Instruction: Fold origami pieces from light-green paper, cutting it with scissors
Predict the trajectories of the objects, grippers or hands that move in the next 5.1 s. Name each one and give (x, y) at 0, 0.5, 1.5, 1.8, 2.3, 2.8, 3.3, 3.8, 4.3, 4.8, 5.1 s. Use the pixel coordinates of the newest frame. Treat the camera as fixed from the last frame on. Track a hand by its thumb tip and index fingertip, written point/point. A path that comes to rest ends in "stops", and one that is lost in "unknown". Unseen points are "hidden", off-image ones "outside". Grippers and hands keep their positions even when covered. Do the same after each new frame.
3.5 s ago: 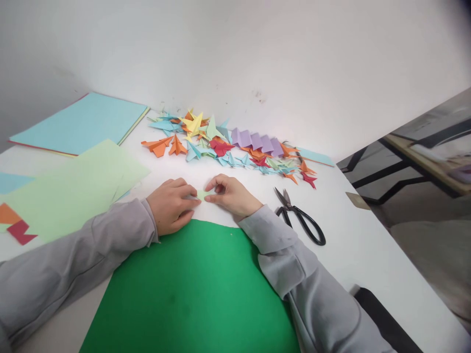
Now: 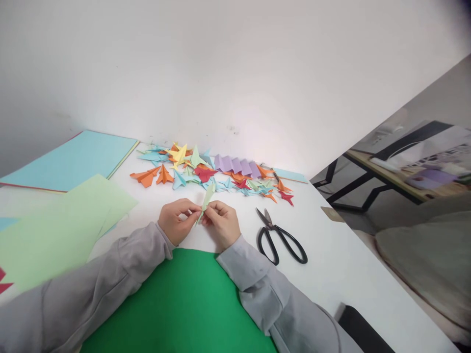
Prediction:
light-green origami plane: (208, 198) (208, 205) (200, 208) (201, 208) (199, 222) (197, 221) (196, 220) (195, 221) (203, 206) (201, 205) (199, 204)
left hand: (200, 212)/(204, 212) (198, 202)/(199, 200) (207, 218)/(200, 212) (197, 200)/(188, 207) (199, 207)/(198, 201) (196, 196)/(196, 202) (197, 200)/(198, 201) (197, 199)/(197, 198) (197, 201)/(194, 200) (203, 216)/(200, 206) (202, 219)/(197, 207)
right hand: (204, 207)/(205, 212) (206, 209)/(204, 207) (206, 223)/(199, 219) (209, 220)/(203, 213) (210, 229)/(201, 224) (209, 230)/(199, 224) (206, 230)/(198, 223) (206, 230)/(198, 223) (209, 221)/(203, 211) (207, 219)/(204, 208) (204, 218)/(206, 210)

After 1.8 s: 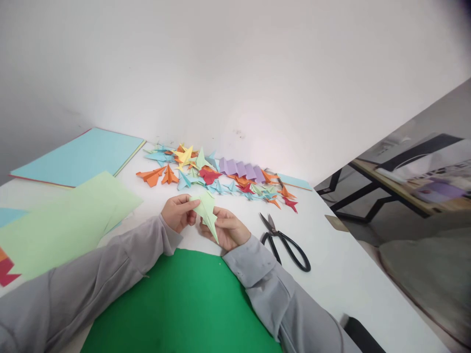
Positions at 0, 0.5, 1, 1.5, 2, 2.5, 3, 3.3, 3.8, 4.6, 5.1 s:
light-green origami plane: (206, 209) (204, 223) (202, 221) (201, 221) (200, 221) (209, 208) (206, 206) (204, 205) (215, 200) (217, 199) (219, 203)
left hand: (203, 200)/(193, 207) (205, 208)/(204, 202) (202, 197)/(201, 203) (203, 201)/(203, 202) (203, 200)/(202, 199) (202, 202)/(199, 201) (208, 217)/(205, 207) (208, 220)/(202, 207) (210, 211)/(201, 208) (208, 215)/(205, 226) (209, 221)/(208, 229)
right hand: (214, 221)/(208, 214) (215, 230)/(205, 225) (213, 231)/(204, 225) (210, 231)/(202, 224) (211, 231)/(202, 224) (214, 222)/(208, 212) (213, 220)/(209, 210) (209, 219)/(210, 212) (210, 216)/(210, 206) (213, 211)/(213, 204) unknown

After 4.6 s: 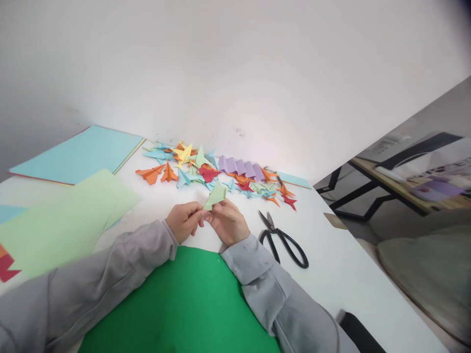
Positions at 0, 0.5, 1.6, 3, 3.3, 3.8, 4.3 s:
light-green origami plane: (216, 197) (218, 201) (226, 195) (215, 191) (211, 191) (216, 197) (218, 201)
left hand: (206, 212)/(204, 223) (208, 218)/(207, 226) (211, 219)/(207, 226) (206, 211)/(201, 207) (206, 208)/(200, 201) (205, 210)/(206, 206) (206, 214)/(207, 213)

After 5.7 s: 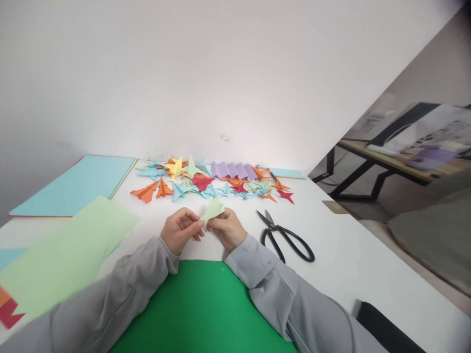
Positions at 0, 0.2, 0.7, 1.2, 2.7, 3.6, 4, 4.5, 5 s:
light-green origami plane: (212, 211) (213, 213) (204, 211) (199, 211) (184, 182) stops
small light-green paper sheet: (123, 225) (123, 225) (123, 225) (123, 225) (123, 225) (107, 234) (117, 222) (183, 213) (205, 217)
left hand: (206, 223)/(197, 222) (202, 218)/(194, 215) (193, 210)/(185, 206) (185, 204)/(177, 206) (201, 217)/(196, 220) (82, 260)/(82, 256) (110, 235)/(97, 197) (186, 206)/(182, 200) (188, 221)/(186, 215)
right hand: (207, 224)/(208, 221) (204, 221)/(207, 217) (206, 217)/(210, 217) (206, 218)/(205, 221) (200, 221)/(198, 224) (198, 221)/(194, 223) (199, 222)/(194, 215) (212, 228)/(203, 226) (233, 210)/(229, 198)

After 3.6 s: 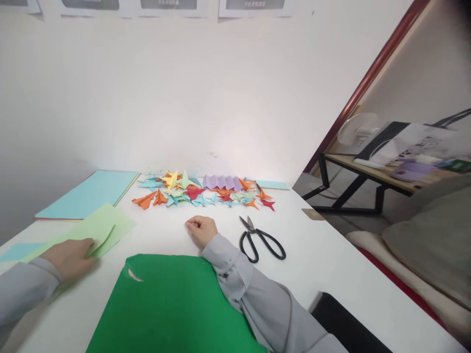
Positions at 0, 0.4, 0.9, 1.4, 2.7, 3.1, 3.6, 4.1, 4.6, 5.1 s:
small light-green paper sheet: (112, 233) (121, 219) (175, 216) (194, 221) (189, 230) (191, 230) (193, 232) stops
left hand: (91, 250)/(91, 248) (117, 223)/(109, 198) (176, 208)/(174, 204) (178, 222)/(177, 217) (181, 243)/(190, 232) (183, 245)/(188, 232) stops
right hand: (188, 223)/(185, 225) (186, 222)/(184, 217) (195, 225)/(188, 223) (216, 213)/(213, 203) (194, 228)/(194, 222) (196, 227)/(192, 223) (202, 223)/(197, 219) (205, 227)/(195, 221) stops

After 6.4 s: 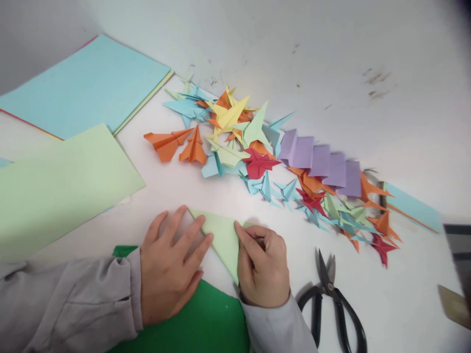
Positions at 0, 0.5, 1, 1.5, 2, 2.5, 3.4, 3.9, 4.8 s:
left hand: (204, 267)/(214, 236) (204, 268)/(214, 236) (205, 266)/(212, 231) (206, 263)/(205, 225) (204, 265)/(205, 231) (205, 264)/(207, 231) (207, 282)/(211, 231) (212, 307)/(224, 255) (217, 335)/(231, 272)
right hand: (246, 243)/(235, 220) (246, 243)/(235, 221) (247, 243)/(235, 221) (250, 244)/(235, 221) (250, 243)/(234, 222) (250, 244)/(234, 221) (249, 239)/(229, 223) (244, 228)/(228, 217) (242, 224)/(228, 214)

